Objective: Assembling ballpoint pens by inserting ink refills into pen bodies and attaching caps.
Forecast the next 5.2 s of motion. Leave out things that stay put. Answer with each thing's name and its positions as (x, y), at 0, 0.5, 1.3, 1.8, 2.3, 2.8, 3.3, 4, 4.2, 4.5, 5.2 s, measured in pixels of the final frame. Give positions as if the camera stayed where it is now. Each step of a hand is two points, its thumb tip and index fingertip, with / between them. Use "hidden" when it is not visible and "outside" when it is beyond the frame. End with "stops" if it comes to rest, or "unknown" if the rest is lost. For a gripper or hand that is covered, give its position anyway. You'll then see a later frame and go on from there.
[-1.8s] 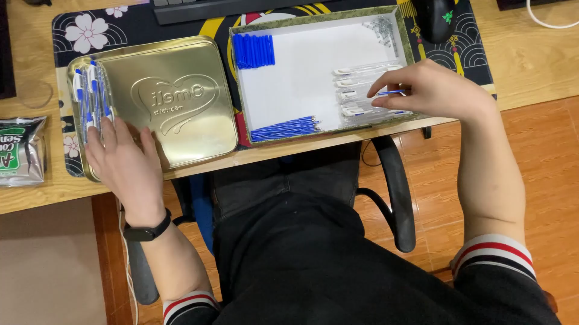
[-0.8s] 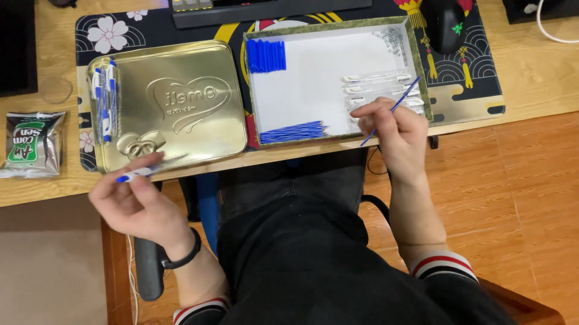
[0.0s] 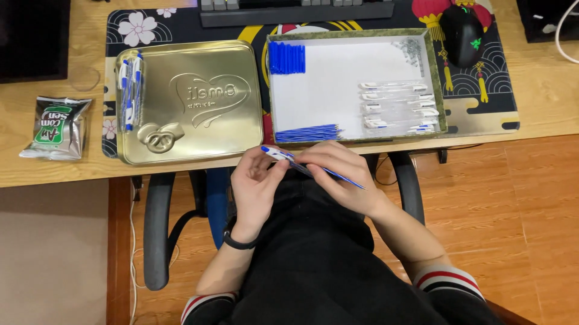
thin blue ink refill: (333, 173) (328, 177) (344, 160) (348, 167) (354, 112) (298, 42) (286, 53) (329, 107) (332, 147) (348, 151) (512, 59)
clear pen with white clip: (286, 160) (278, 157) (297, 168) (309, 173) (324, 182) (315, 175) (314, 175) (310, 168) (309, 169) (309, 149) (429, 75)
blue pen push cap: hidden hidden hidden (321, 166) (336, 123) hidden hidden (303, 59) stops
left hand: (285, 162)/(275, 148) (281, 161)/(267, 151) (306, 171)/(300, 158) (316, 178)/(309, 167) (325, 186)/(331, 175) (319, 182)/(322, 169) (318, 181)/(321, 168) (313, 176)/(318, 154) (299, 167)/(295, 146) (275, 152)/(279, 140) (289, 159)/(294, 152)
right hand: (309, 163)/(296, 161) (302, 166)/(293, 163) (326, 157)/(311, 160) (315, 168)/(310, 166) (338, 116)/(335, 116) (292, 50)/(286, 47) (280, 62)/(277, 52) (317, 110)/(305, 109) (322, 151)/(316, 150) (332, 153)/(324, 146) (453, 50)/(442, 60)

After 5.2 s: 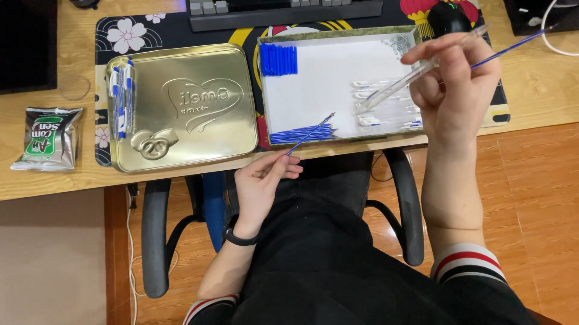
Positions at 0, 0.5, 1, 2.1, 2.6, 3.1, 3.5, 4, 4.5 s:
thin blue ink refill: (502, 52) (398, 90) (410, 23) (409, 41) (403, 47) (389, 62) (391, 66) (396, 66) (411, 71)
clear pen with white clip: (422, 70) (385, 102) (422, 28) (429, 63) (413, 63) (389, 79) stops
thin blue ink refill: (309, 135) (317, 123) (306, 119) hidden hidden hidden hidden hidden hidden
left hand: (286, 159)/(291, 152) (282, 153)/(284, 146) (279, 122)/(278, 121) (317, 139)/(308, 123) (313, 139)/(307, 126) (312, 138)/(305, 125) (312, 142)/(307, 125) (269, 133)/(266, 114) (164, 116)/(140, 110)
right hand: (444, 45)/(433, 55) (351, 99)/(350, 96) (413, 41)/(424, 49) (404, 46)/(420, 74) (398, 67)/(394, 57) (386, 82)/(392, 82) (391, 89)/(395, 87) (393, 84)/(395, 86) (402, 85)/(393, 88)

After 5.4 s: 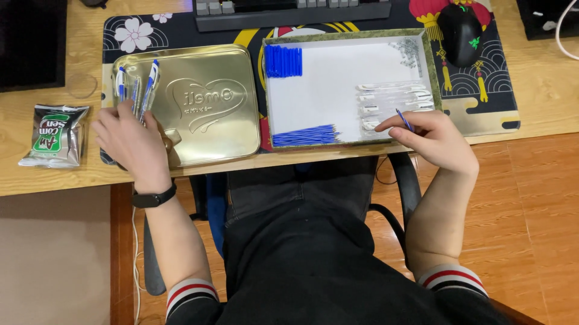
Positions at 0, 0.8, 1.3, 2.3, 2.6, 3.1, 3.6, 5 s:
thin blue ink refill: (404, 120) (384, 141) (370, 148) (349, 166) (355, 169) (345, 168) (346, 166) (381, 157)
clear pen with white clip: (148, 92) (342, 149) (321, 160) (301, 152) (299, 150) (297, 148) (299, 151) (340, 170)
left hand: (144, 114)/(129, 103) (311, 164)/(315, 156) (318, 160)/(318, 148) (304, 154)/(293, 142) (300, 152)/(289, 141) (295, 151)/(282, 141) (301, 156)/(294, 142) (339, 177)/(335, 162)
right hand: (390, 130)/(379, 130) (350, 147)/(349, 132) (351, 145)/(330, 136) (320, 157)/(315, 154) (323, 157)/(317, 155) (317, 157)/(311, 151) (317, 157)/(311, 153) (345, 165)/(346, 161)

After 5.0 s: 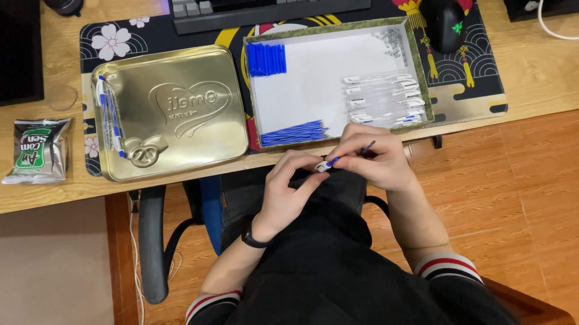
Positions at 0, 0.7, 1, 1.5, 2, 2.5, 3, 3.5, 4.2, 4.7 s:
thin blue ink refill: (364, 150) (357, 39) (265, 33) (251, 46) (258, 41) (305, 141) (332, 81) (379, 23) (411, 20) (413, 25)
clear pen with white clip: (321, 167) (314, 164) (311, 162) (312, 161) (308, 165) (271, 147) (302, 106) (358, 56) (402, 21) (396, 31)
blue pen push cap: (333, 162) (310, 56) (265, 53) (271, 55) (277, 56) (283, 58) stops
thin blue ink refill: hidden hidden hidden hidden hidden hidden (292, 126) (294, 108) (288, 115) (295, 116)
left hand: (326, 173)/(320, 158) (311, 172)/(317, 159) (308, 170)/(313, 159) (309, 169)/(313, 158) (308, 171)/(311, 162) (264, 150)/(252, 140) (285, 149)/(286, 139) (276, 147)/(279, 138) (261, 130)/(262, 123) (274, 131)/(273, 120)
right hand: (329, 161)/(329, 157) (321, 63)/(316, 64) (264, 54)/(260, 50) (256, 63)/(253, 62) (257, 56)/(253, 54) (296, 158)/(289, 147) (302, 103)/(299, 97) (354, 41)/(341, 50) (388, 34)/(410, 43) (403, 29)/(416, 34)

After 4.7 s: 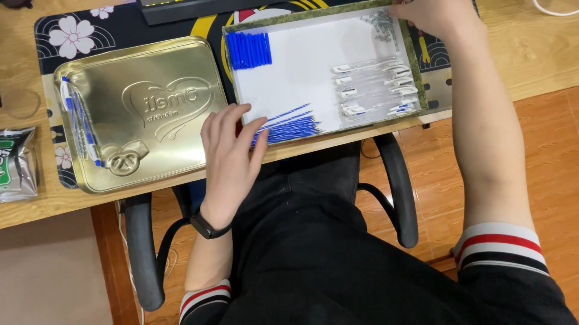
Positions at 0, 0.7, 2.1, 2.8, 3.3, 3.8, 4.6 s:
thin blue ink refill: (409, 8) (413, 16) (373, 41) (373, 15) (401, 20) (393, 41) (405, 100)
clear pen with white clip: (390, 15) (382, 30) (366, 67) stops
clear pen with white clip: (87, 133) (87, 133) (87, 133) (87, 133) (87, 133) (83, 122) (132, 159)
left hand: (264, 131)/(263, 120) (291, 142)/(275, 128) (254, 131)/(229, 95) (212, 128)/(187, 100) (137, 126)/(95, 117) (110, 135)/(84, 119) (128, 161)/(94, 150)
right hand: (396, 10)/(409, 16) (398, 28)/(387, 34) (372, 55)/(374, 56) (382, 26)/(386, 30) (394, 30)/(411, 46) (386, 49)/(381, 60) (379, 100)/(358, 102)

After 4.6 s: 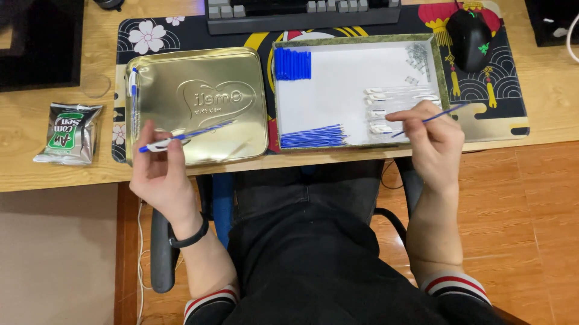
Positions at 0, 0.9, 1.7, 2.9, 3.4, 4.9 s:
thin blue ink refill: (432, 118) (360, 178) (369, 159) (380, 87) (297, 54) (337, 155)
clear pen with white clip: (184, 136) (315, 162) (322, 170) (337, 168) (334, 167) (326, 159)
blue pen push cap: hidden hidden hidden (339, 92) (305, 58) (313, 66)
left hand: (177, 140)/(154, 125) (307, 154)/(305, 140) (326, 169)/(316, 156) (337, 178)/(342, 164) (333, 178)/(338, 164) (302, 160)/(296, 144)
right hand: (407, 115)/(386, 116) (330, 167)/(320, 161) (339, 164)/(328, 169) (341, 82)/(338, 86) (302, 56)/(299, 51) (325, 154)/(324, 157)

